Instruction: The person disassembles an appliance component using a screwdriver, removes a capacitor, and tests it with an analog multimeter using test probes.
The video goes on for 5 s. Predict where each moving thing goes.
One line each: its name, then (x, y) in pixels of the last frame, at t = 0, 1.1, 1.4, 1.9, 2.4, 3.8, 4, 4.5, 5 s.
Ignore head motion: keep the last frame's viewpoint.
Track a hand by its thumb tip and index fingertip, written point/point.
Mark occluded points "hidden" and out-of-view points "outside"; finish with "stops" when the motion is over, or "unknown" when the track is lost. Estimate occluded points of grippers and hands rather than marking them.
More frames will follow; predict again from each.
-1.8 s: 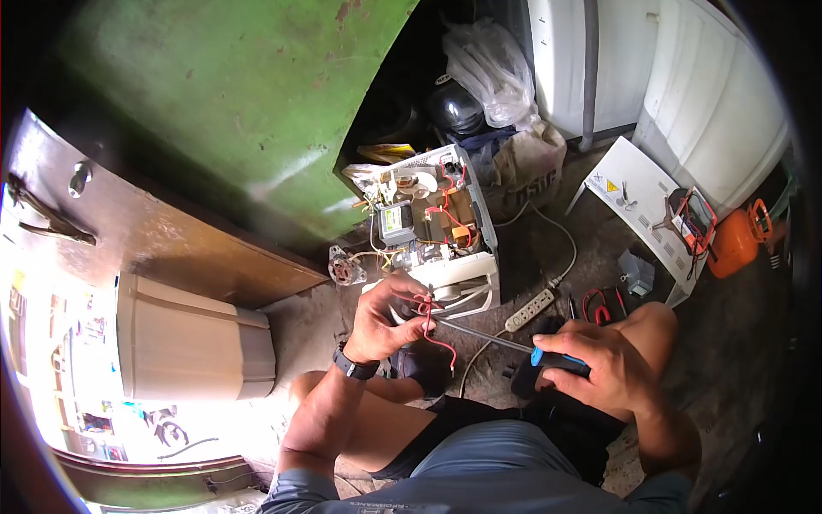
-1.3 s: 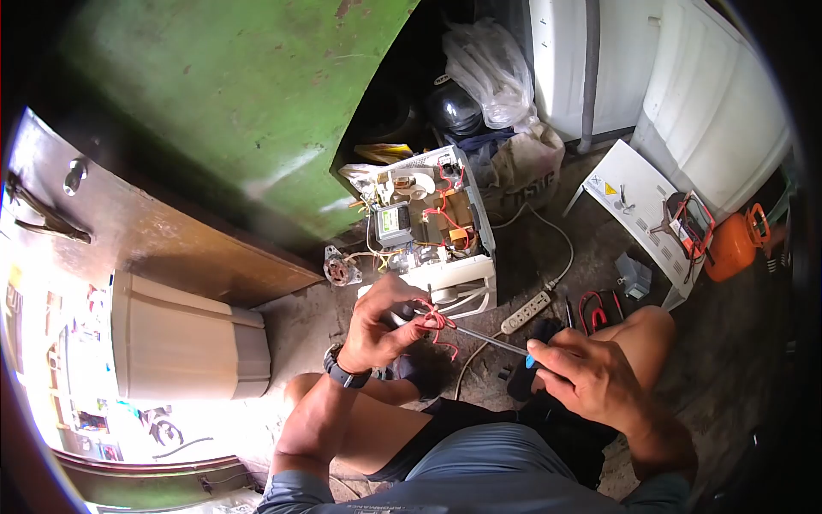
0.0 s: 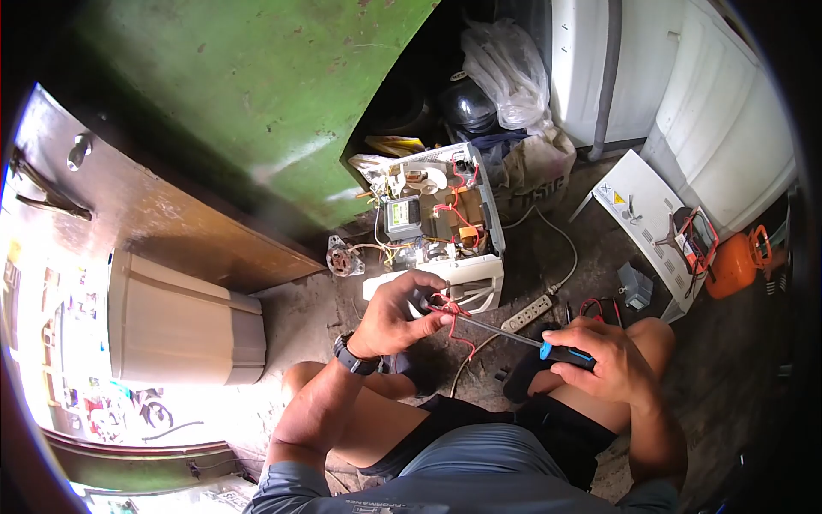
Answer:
blue-handled screwdriver: (542, 347) (556, 314) (534, 296) (546, 270) (480, 310) (463, 360) (470, 361) (479, 362) (506, 348)
silver metal capacitor: (420, 302) (415, 304) (414, 295) (403, 285) (400, 276) (406, 290) (410, 289) (420, 289) (405, 270)
short red wire: (453, 324) (468, 326) stops
left hand: (449, 323)/(440, 285) (439, 334)/(425, 266) (423, 316)/(413, 268) (416, 301)/(401, 260) (413, 286)/(401, 257) (432, 304)/(409, 270) (434, 302)/(413, 270) (438, 300)/(423, 270) (439, 288)/(413, 254)
right hand: (554, 370)/(548, 338) (549, 326)/(548, 315) (532, 286)/(537, 283) (547, 285)/(554, 270) (519, 336)/(519, 302) (509, 385)/(505, 350) (508, 388)/(507, 353) (510, 388)/(509, 355) (535, 377)/(533, 339)

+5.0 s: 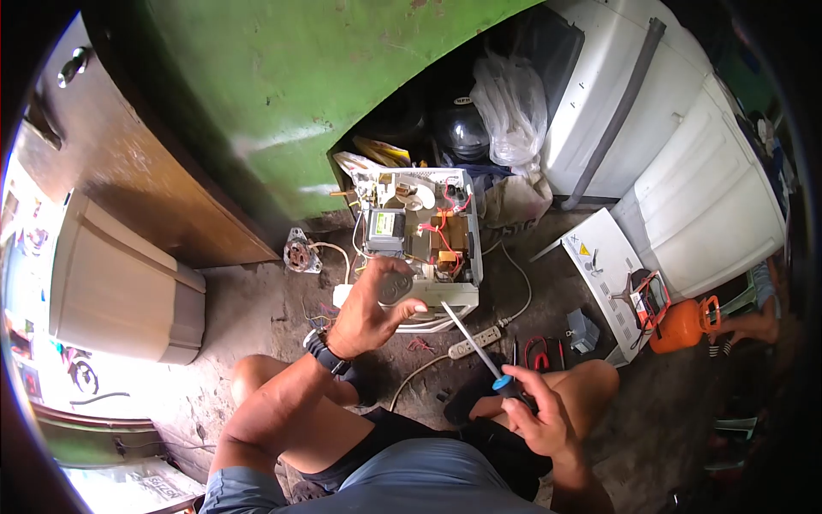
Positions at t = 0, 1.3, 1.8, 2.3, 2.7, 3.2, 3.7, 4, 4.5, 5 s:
blue-handled screwdriver: (498, 377) (525, 325) (503, 298) (488, 293) (488, 293) hidden hidden hidden hidden hidden
silver metal capacitor: (393, 285) (398, 265) (377, 209) stops
orange analog multimeter: (651, 298) (651, 298) (651, 298) (651, 298) (651, 296) (651, 296) (699, 302) (608, 326) (471, 283) (464, 262)
red test probe: hidden hidden hidden hidden hidden hidden hidden hidden (478, 331) (426, 356)
left hand: (426, 309)/(404, 271) (426, 284)/(414, 251) (395, 214)/(383, 193) (394, 220)/(367, 176) (390, 217)/(343, 174) (343, 218)/(310, 165) (502, 365)/(516, 332) (581, 369)/(567, 321) (445, 291)/(439, 265) (420, 372)/(425, 376)
right hand: (506, 404)/(505, 369) (527, 351)/(535, 318) (489, 311)/(507, 295) (521, 296)/(526, 297) (643, 290)/(669, 301) (647, 289)/(662, 302) (706, 324)/(696, 318) (615, 360)/(636, 319) (512, 339)/(528, 271) (496, 260)/(489, 248)

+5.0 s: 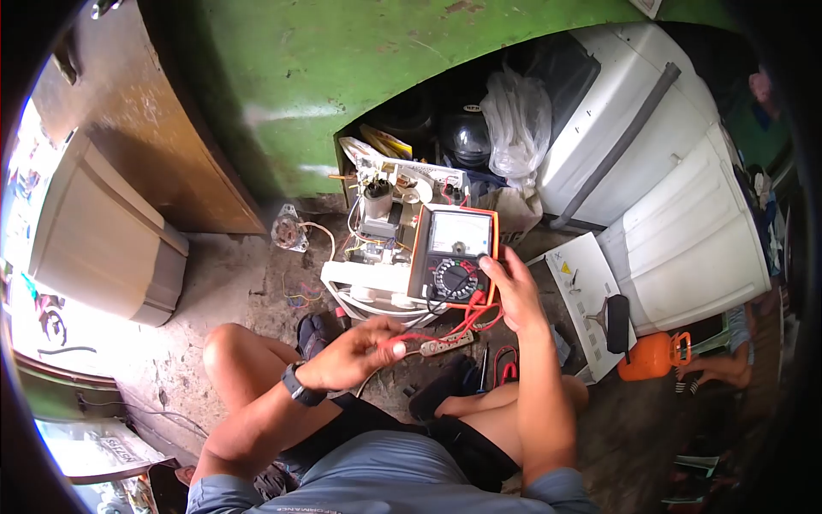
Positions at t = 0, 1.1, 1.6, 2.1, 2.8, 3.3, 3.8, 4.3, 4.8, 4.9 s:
red test probe: (408, 339) (404, 354) (410, 361) (438, 334) (419, 344) (426, 362) (383, 345) (395, 307) (357, 253) (394, 259)
black test probe: hidden (412, 332) (398, 342) (386, 352) (372, 333) (359, 313) (348, 317) (377, 292) (396, 327) (400, 334)
left hand: (402, 353)/(405, 359) (408, 316)/(421, 300) (408, 410)/(405, 351) (387, 388)/(402, 333) (378, 342)/(393, 322) (361, 326)/(382, 321) (351, 321)/(373, 328) (377, 313)/(383, 316) (366, 358)/(374, 343) (389, 369)/(397, 350)
right hand: (485, 258)/(479, 247) (379, 440)/(382, 412) (393, 383)/(400, 374) (384, 363)/(393, 348) (434, 325)/(429, 301) (469, 298)/(432, 285) (392, 395)/(384, 393) (403, 384)/(430, 309) (519, 393)/(497, 333) (498, 319)/(489, 271)

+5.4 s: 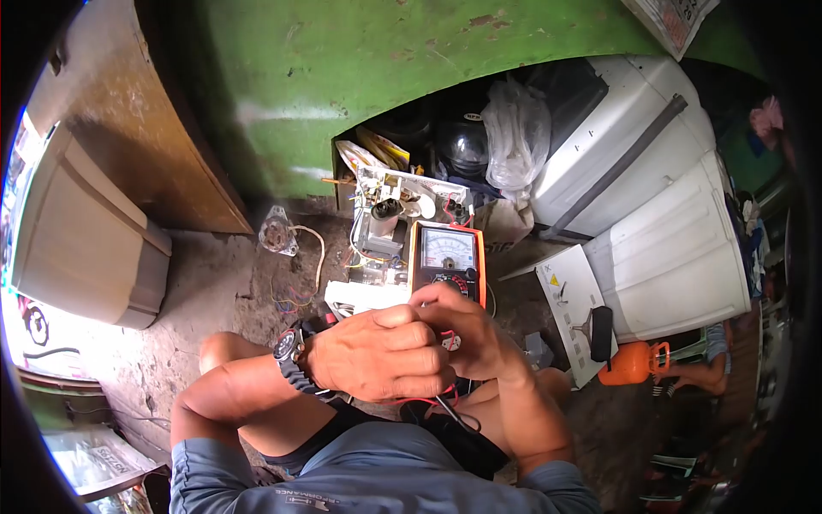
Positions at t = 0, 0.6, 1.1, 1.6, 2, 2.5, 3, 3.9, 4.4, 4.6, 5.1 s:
red test probe: (429, 308) (485, 285) (459, 292) (459, 291) (453, 192) (417, 187) (419, 186) (421, 190) (417, 194) (414, 195) (406, 199)
black test probe: (446, 405) (359, 277) (384, 289) (381, 287) (339, 209) (353, 212) (358, 215) (350, 197) (367, 189) stops
left hand: (413, 381)/(440, 374) (378, 284)/(401, 265) (402, 289)/(398, 279) (398, 289)/(400, 276) (350, 209)/(349, 204) (365, 214)/(360, 208) (369, 218)/(367, 212) (366, 196)/(361, 194) (378, 197)/(372, 193) stops
right hand: (423, 350)/(405, 315) (486, 296)/(492, 287) (452, 301)/(471, 290) (459, 301)/(472, 289) (461, 184)/(457, 185) (425, 175)/(423, 181) (423, 176)/(420, 180) (426, 178)/(424, 180) (421, 186)/(419, 189) (418, 188)/(416, 190) (407, 194)/(411, 192)

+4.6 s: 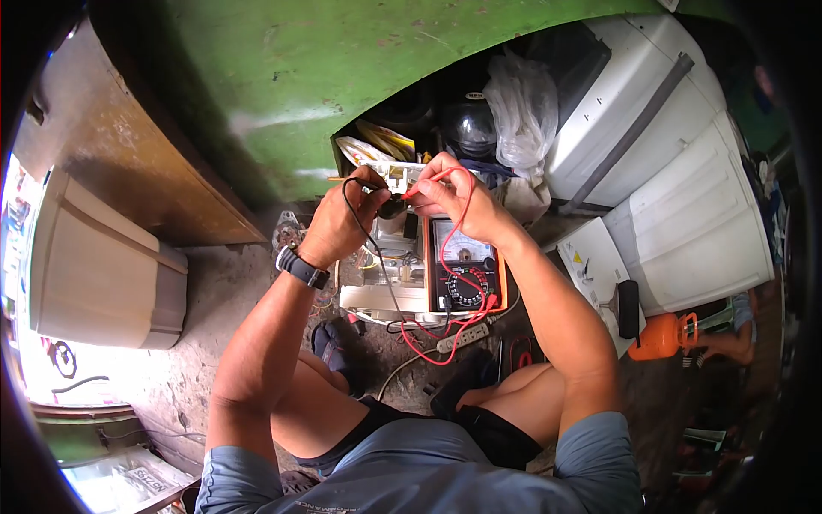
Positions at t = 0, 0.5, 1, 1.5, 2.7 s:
red test probe: (419, 189) (410, 194) (411, 192) (422, 183) (504, 198)
black test probe: (371, 186) (370, 185) (369, 185) (356, 194) (341, 202)
left hand: (382, 195)/(378, 190) (384, 193)/(379, 189) (381, 194)/(377, 187) (368, 198)/(365, 195) (353, 203)/(357, 194)
right hand: (421, 181)/(421, 183) (410, 189)/(415, 186) (407, 189)/(412, 186) (423, 172)/(424, 175) (513, 182)/(502, 179)

